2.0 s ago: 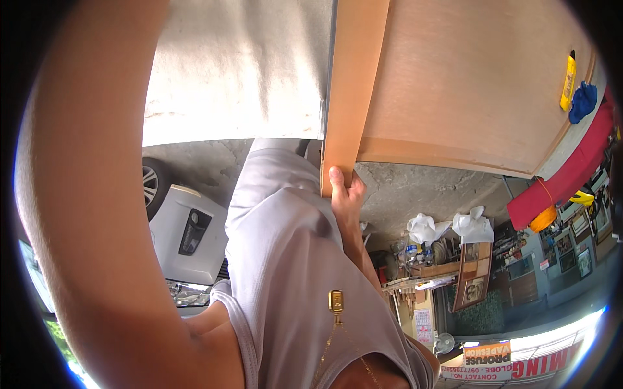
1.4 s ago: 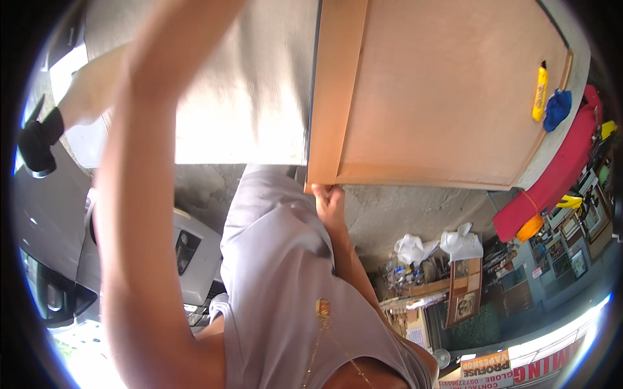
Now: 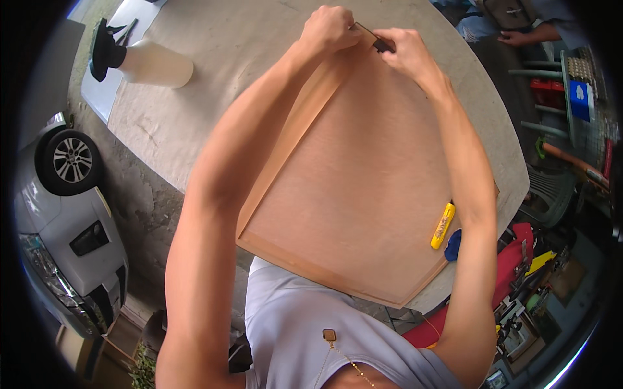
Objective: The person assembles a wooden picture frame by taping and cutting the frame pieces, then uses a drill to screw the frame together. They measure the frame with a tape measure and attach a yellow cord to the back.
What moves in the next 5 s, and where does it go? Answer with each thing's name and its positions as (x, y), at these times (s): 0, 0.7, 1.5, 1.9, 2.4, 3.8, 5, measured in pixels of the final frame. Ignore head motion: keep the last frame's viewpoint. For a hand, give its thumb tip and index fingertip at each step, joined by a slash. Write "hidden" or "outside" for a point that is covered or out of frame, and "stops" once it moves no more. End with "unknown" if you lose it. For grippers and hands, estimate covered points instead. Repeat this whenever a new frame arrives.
wooden picture frame with plywood back: (360, 175) (360, 175) (349, 191) (351, 192) (355, 203) (375, 187) (375, 187)
yellow utility knife: (443, 225) (443, 225) (443, 225) (443, 225) (443, 225) (427, 231) (226, 274)
left hand: (356, 34)/(340, 26) (237, 205)/(233, 200) (226, 231)/(221, 216) (230, 231)/(218, 216) (246, 241)/(226, 228) (237, 229)/(235, 213) (239, 231)/(236, 218)
right hand: (385, 50)/(376, 33) (454, 220)/(463, 215) (357, 24)/(357, 20) (365, 31)/(349, 16) (395, 68)/(389, 44) (429, 215)/(445, 198) (269, 257)/(253, 242)

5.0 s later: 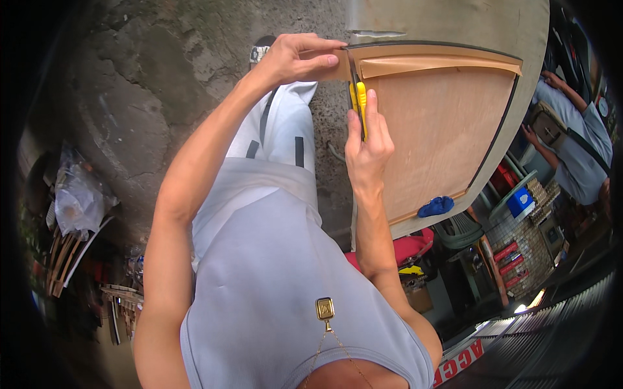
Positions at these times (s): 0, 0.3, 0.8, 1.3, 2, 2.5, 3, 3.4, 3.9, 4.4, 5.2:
roll of brown tape: (313, 66) (313, 66) (304, 59) (449, 147) stops
yellow utility knife: (359, 100) (359, 107) (377, 139) (442, 185) (436, 187) stops
blue and grey cloth: (436, 207) (436, 207) (436, 207) (436, 207) (461, 218) (513, 49) (488, 53) (495, 54) (533, 56) (414, 46) (527, 69)
left hand: (334, 61)/(343, 46) (335, 61)/(344, 46) (319, 85)/(298, 76) (430, 163)/(435, 155) (366, 33)/(369, 22) (483, 35)/(486, 24) (457, 41)/(470, 45) (467, 52)/(478, 50) (514, 61)/(515, 64) (379, 45)/(391, 54) (511, 63)/(512, 65)
right hand: (354, 114)/(374, 89) (355, 122)/(373, 96) (363, 143)/(383, 125) (425, 180)/(440, 183) (453, 212)/(456, 214) (457, 98)/(458, 93) (417, 84)/(430, 89) (415, 85)/(430, 89) (419, 84)/(436, 90) stops

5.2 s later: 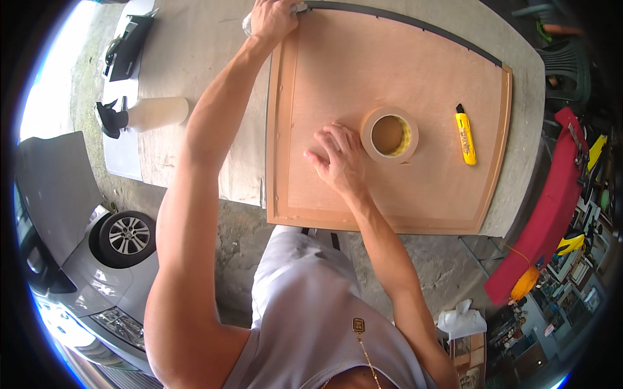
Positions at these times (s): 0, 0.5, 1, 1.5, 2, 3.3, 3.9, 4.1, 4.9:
wooden picture frame with plywood back: (391, 119) (391, 119) (391, 119) (385, 117) (393, 123) (439, 122) stops
roll of brown tape: (389, 134) (389, 134) (389, 134) (389, 134) (389, 134) (474, 161) (419, 169) (393, 124) (396, 36)
blue and grey cloth: (273, 16) (268, 98) (268, 191) (214, 116) (223, 118) stops
left hand: (293, 9)/(298, 6) (284, 109)/(290, 91) (280, 193)/(285, 183) (246, 107)/(235, 85) (395, 29)/(370, 9) (458, 178)/(473, 125) (436, 119)/(434, 110) (405, 27)/(404, 22) outside
right hand: (311, 154)/(321, 136) (313, 151)/(323, 135) (311, 148)/(321, 132) (343, 208)/(349, 217) (390, 221)/(380, 221) (464, 183)/(470, 172) (382, 183)/(384, 183) (360, 156)/(370, 154) (383, 52)/(389, 63)

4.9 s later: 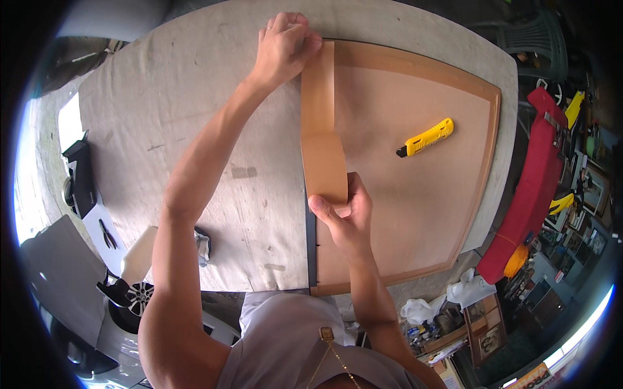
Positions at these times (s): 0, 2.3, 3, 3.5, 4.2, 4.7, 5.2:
wooden picture frame with plywood back: (401, 165) (401, 165) (401, 165) (401, 165) (401, 165) (401, 165) (385, 190)
roll of brown tape: (324, 169) (320, 295) hidden hidden hidden hidden hidden
left hand: (316, 46)/(316, 44) (376, 158)/(387, 108) (345, 282)/(335, 258) (308, 81)/(290, 64) (302, 64)/(281, 57) (311, 272)/(299, 267) (313, 288)/(303, 286)
right hand: (312, 195)/(324, 184) (315, 292)/(323, 276) (361, 85)/(361, 71) (316, 36)/(319, 25) (309, 39)/(304, 26) (322, 28)/(310, 13) (325, 18)/(306, 8)

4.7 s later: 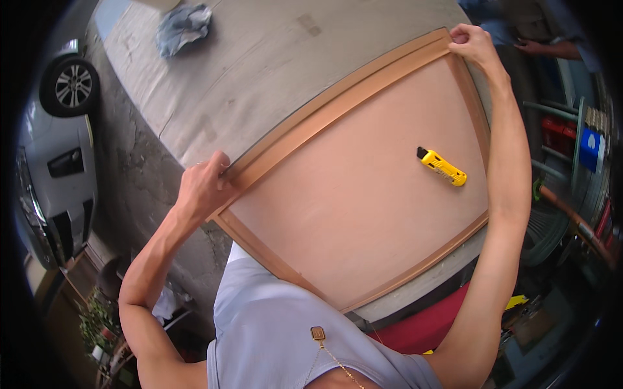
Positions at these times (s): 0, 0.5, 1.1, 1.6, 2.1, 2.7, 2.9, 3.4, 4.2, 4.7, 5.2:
wooden picture frame with plywood back: (362, 175) (353, 187) (353, 188) (374, 189) stops
roll of brown tape: hidden hidden hidden (198, 208) (198, 208) (217, 203) (217, 202) (215, 203) (203, 130) (210, 104) (210, 104)
yellow utility knife: (442, 166) (442, 166) (442, 166) (438, 165) (347, 205) (219, 226) (218, 229) (221, 231) (230, 229) (227, 226) (262, 245)
left hand: (225, 182)/(223, 163) (206, 202)/(201, 189) (221, 213)/(200, 190) (171, 219)/(175, 231) (127, 246)/(143, 263) (216, 201)/(215, 184) (217, 200)/(217, 184) (216, 200)/(217, 181) (202, 139)/(196, 123) (215, 186)/(214, 176) (217, 193)/(214, 187)
right hand: (450, 45)/(453, 34) (458, 44)/(455, 29) (463, 53)/(454, 29) (446, 175)/(452, 156) (371, 204)/(369, 181) (243, 235)/(240, 210) (244, 238)/(236, 214) (247, 244)/(238, 220) (252, 238)/(243, 217) (251, 238)/(238, 217) (280, 250)/(277, 230)

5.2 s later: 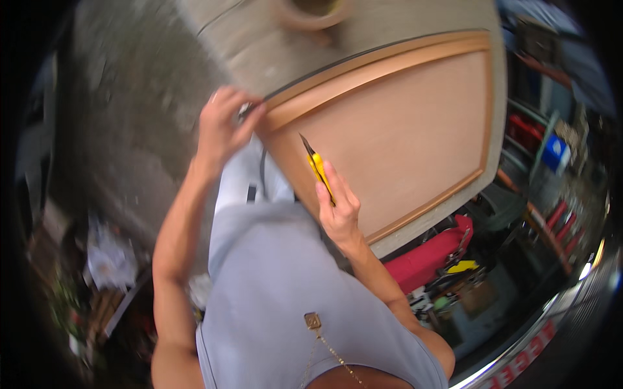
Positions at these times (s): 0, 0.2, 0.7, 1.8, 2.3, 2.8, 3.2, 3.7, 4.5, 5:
roll of brown tape: (313, 10) (313, 10) (313, 10) (313, 10) outside outside stops
yellow utility knife: (318, 170) (450, 91) (486, 55) (482, 124) stops
blue and grey cloth: hidden outside outside outside hidden (399, 32) (472, 20) (297, 82) (474, 11) (416, 34)
left hand: (264, 107)/(261, 100) (363, 97)/(367, 80) (402, 36)/(416, 32) outside unknown
right hand: (324, 178)/(333, 154) (442, 104)/(455, 90) (485, 63)/(489, 50) (409, 98)/(434, 84) outside (367, 146)/(377, 152) (366, 146)/(382, 153) (371, 141)/(387, 152) (364, 137)/(383, 149) (364, 137)/(383, 150)

